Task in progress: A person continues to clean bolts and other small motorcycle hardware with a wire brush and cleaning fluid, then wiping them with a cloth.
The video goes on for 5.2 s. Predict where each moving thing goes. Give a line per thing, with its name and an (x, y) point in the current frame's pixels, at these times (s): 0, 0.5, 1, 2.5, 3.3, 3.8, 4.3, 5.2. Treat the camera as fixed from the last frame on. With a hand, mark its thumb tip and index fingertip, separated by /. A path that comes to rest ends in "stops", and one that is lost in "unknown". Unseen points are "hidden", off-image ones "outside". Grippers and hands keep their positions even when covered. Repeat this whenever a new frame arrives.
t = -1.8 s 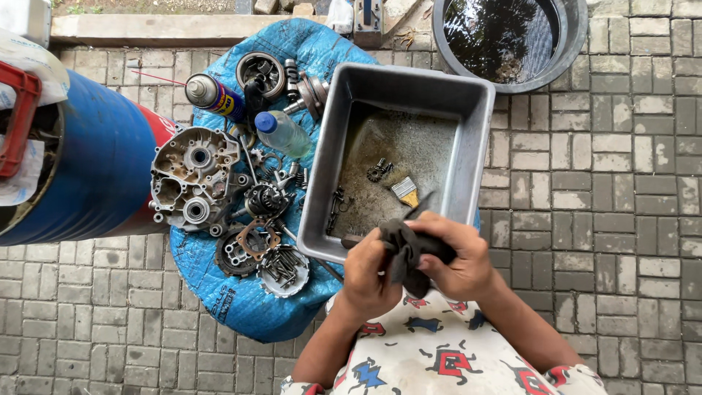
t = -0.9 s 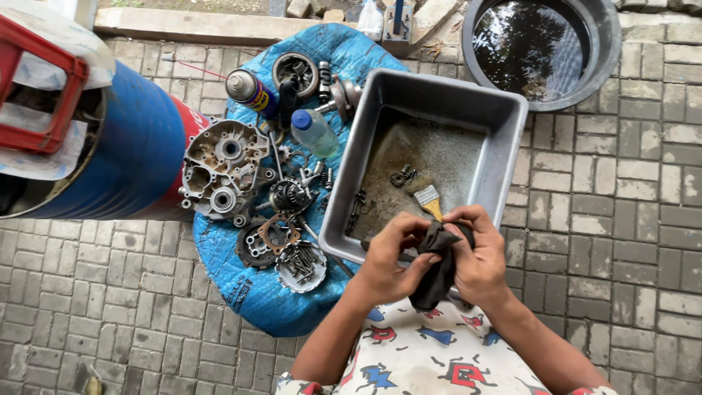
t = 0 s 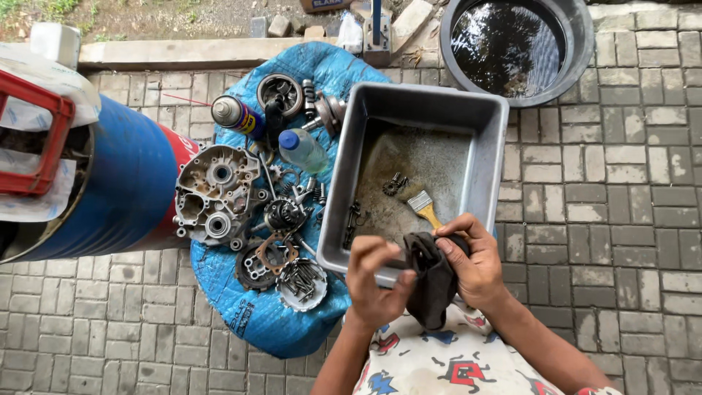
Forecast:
dark cloth rag: (431, 279) (441, 292) (527, 206) (512, 231) stops
wooden wire brush: (376, 253) (376, 253) (376, 253) (383, 256) (429, 214) (377, 141) (383, 207) (447, 246)
small metal bolt: hidden hidden hidden hidden hidden (358, 232) (370, 240) (412, 253)
left hand: (407, 273)/(395, 248) (429, 284)/(423, 278) (347, 262)/(356, 267) (363, 231)/(363, 227) (367, 226)/(369, 221) (357, 234)/(360, 219) (364, 236)/(372, 234) (414, 262)/(412, 258)
right hand: (442, 241)/(443, 235) (449, 263)/(443, 258) (524, 221)/(528, 181) (414, 269)/(409, 250) (439, 229)/(443, 210) (397, 153)/(394, 133) (420, 211)/(422, 181) (447, 209)/(443, 222)

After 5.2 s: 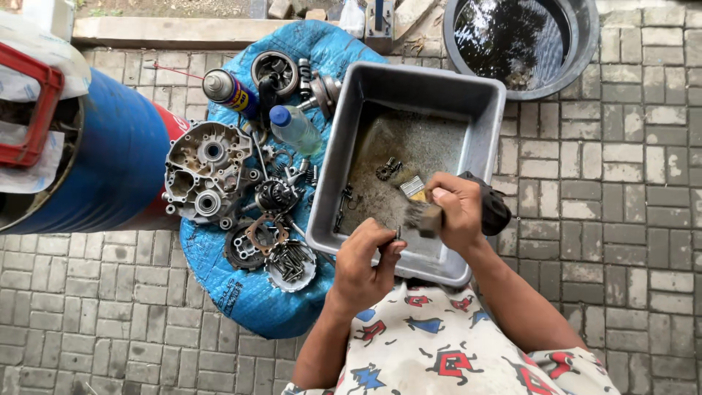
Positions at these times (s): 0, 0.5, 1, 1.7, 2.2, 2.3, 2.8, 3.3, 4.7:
wooden wire brush: (428, 217) (435, 238) (420, 202) (429, 204) (437, 229) (429, 210) (461, 198) (449, 244) (471, 220)
small metal bolt: (398, 233) (394, 228) (391, 219) (398, 219) (403, 215) (403, 226) (396, 225) (408, 228) (425, 236)
left hand: (400, 241)/(398, 237) (396, 235)/(394, 230) (387, 225)/(390, 224) (401, 224)/(402, 217) (405, 222)/(404, 212) (408, 232)/(409, 223) (385, 227)/(410, 225) (392, 223)/(420, 234) (418, 230)/(427, 229)
right hand: (437, 191)/(432, 204) (440, 203)/(432, 215) (437, 179)/(433, 194) (446, 179)/(441, 197) (448, 197)/(438, 208) (443, 179)/(432, 195) (499, 173)/(454, 186) (471, 194)/(456, 223) (466, 190)/(463, 211)

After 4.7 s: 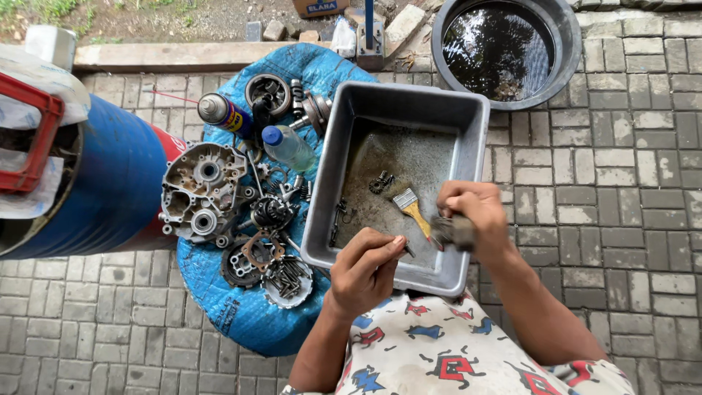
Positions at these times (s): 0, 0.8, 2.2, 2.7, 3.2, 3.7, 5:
wooden wire brush: (453, 230) (436, 277) (439, 249) (437, 243) (429, 236) (449, 272) (429, 245)
small metal bolt: (407, 249) hidden hidden hidden (388, 243) (398, 251) (389, 265)
left hand: (400, 243)/(408, 242) (395, 253)/(415, 260) (351, 208)/(350, 207) (382, 228)/(392, 205) (382, 243)/(394, 244) (393, 251)/(401, 252) (384, 269)/(388, 263)
right hand: (446, 202)/(445, 222) (411, 232)/(422, 246) (429, 217)/(423, 227) (428, 209)/(424, 221) (431, 187)/(426, 209) (433, 222)/(433, 239) (423, 195)/(426, 221)

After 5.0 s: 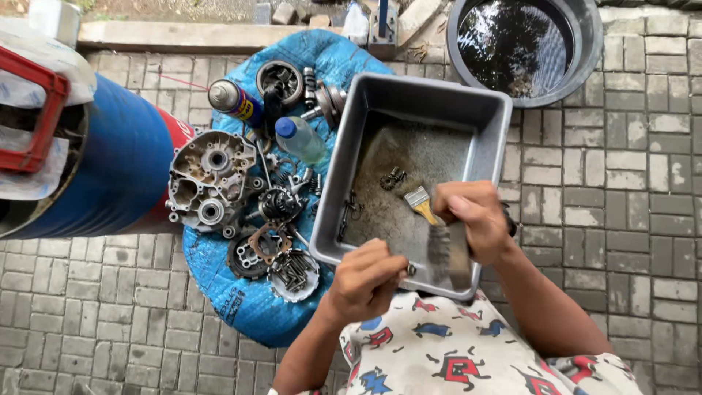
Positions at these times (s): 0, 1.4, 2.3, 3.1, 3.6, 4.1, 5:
wooden wire brush: (452, 250) (457, 291) (447, 246) (456, 296) (446, 251) (462, 300) (456, 277)
small metal bolt: (409, 269) (416, 273) (415, 294) (414, 278) (422, 293) (426, 279) (417, 273)
left hand: (404, 272)/(407, 266) (411, 276)/(413, 266) (408, 295)/(416, 290) (408, 272)/(415, 294) (415, 295)/(418, 306) (420, 283)/(407, 294) (413, 279)/(411, 282)
right hand: (450, 199)/(449, 225) (438, 234)/(457, 251) (446, 200)/(459, 222) (459, 257)/(457, 261) (451, 215)/(444, 222) (474, 257)/(462, 261) (450, 229)/(459, 247)

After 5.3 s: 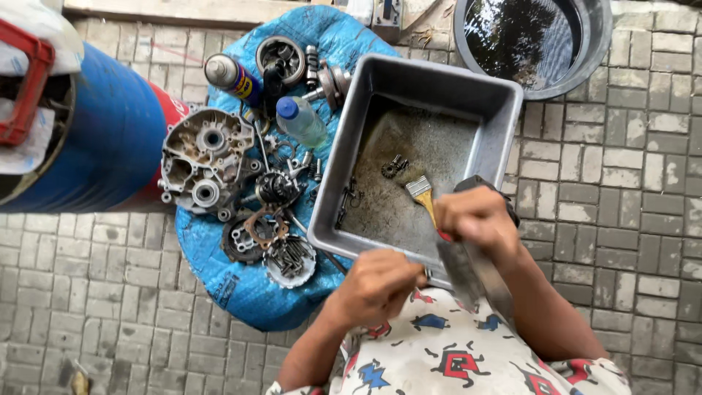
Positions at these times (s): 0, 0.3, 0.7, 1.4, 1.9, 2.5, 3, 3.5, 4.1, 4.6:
dark cloth rag: (483, 189) (483, 189) (483, 189) (483, 189) (476, 205) (547, 259) (573, 306) (602, 284) (511, 282) (489, 256)
wooden wire brush: (472, 274) (459, 268) (467, 302) (381, 236) (460, 238) stops
small metal bolt: (427, 273) (426, 286) (425, 269) (384, 254) (396, 240) (409, 236) (420, 243) (433, 250) hidden hidden
left hand: (413, 275)/(422, 281) (415, 291)/(423, 289) (420, 272)/(425, 275) (383, 256)/(392, 252) (395, 238)/(406, 232) (409, 239)/(416, 232) (423, 262)/(409, 263) (429, 253)/(432, 247) (426, 251)/(429, 252) (411, 254)/(418, 246)
right hand: (458, 224)/(466, 241) (453, 221)/(463, 238) (461, 264)/(463, 267) (386, 227)/(399, 221) (466, 215)/(462, 214) (498, 224)/(499, 205) (431, 248)/(425, 231) (511, 213)/(493, 196) (446, 219)/(436, 219) (423, 243)/(420, 229)

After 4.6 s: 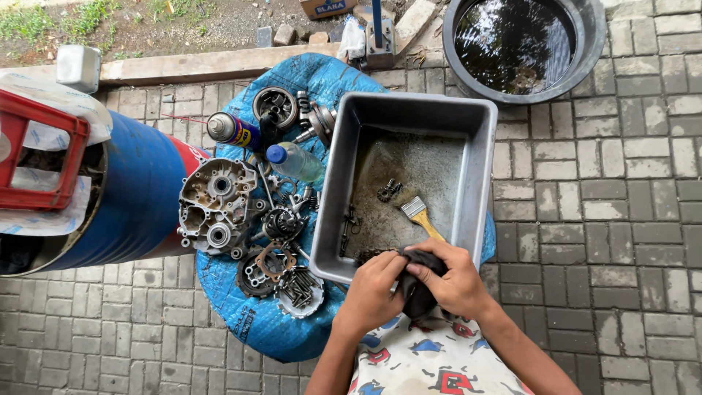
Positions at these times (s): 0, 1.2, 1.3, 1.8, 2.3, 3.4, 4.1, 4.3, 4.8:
dark cloth rag: (419, 283) (379, 242) (382, 249) (391, 285) (437, 283) (438, 323) (451, 243) (451, 241) (458, 236)
small metal bolt: hidden hidden hidden hidden hidden hidden (290, 312) (280, 301) hidden
left hand: (401, 278)/(406, 269) (399, 256)/(400, 249) (400, 262)/(400, 256) (381, 244)/(396, 249) (420, 254)/(424, 249) (385, 294)/(390, 297) (294, 302)/(295, 306) (282, 303)/(276, 295) (289, 289)/(288, 281)
right hand: (410, 266)/(407, 252) (401, 239)/(402, 233) (404, 243)/(403, 240) (431, 245)/(431, 237) (445, 243)/(432, 232) (480, 254)/(490, 225) (480, 221)/(492, 194) (480, 221)/(491, 194) (489, 206)/(492, 195)

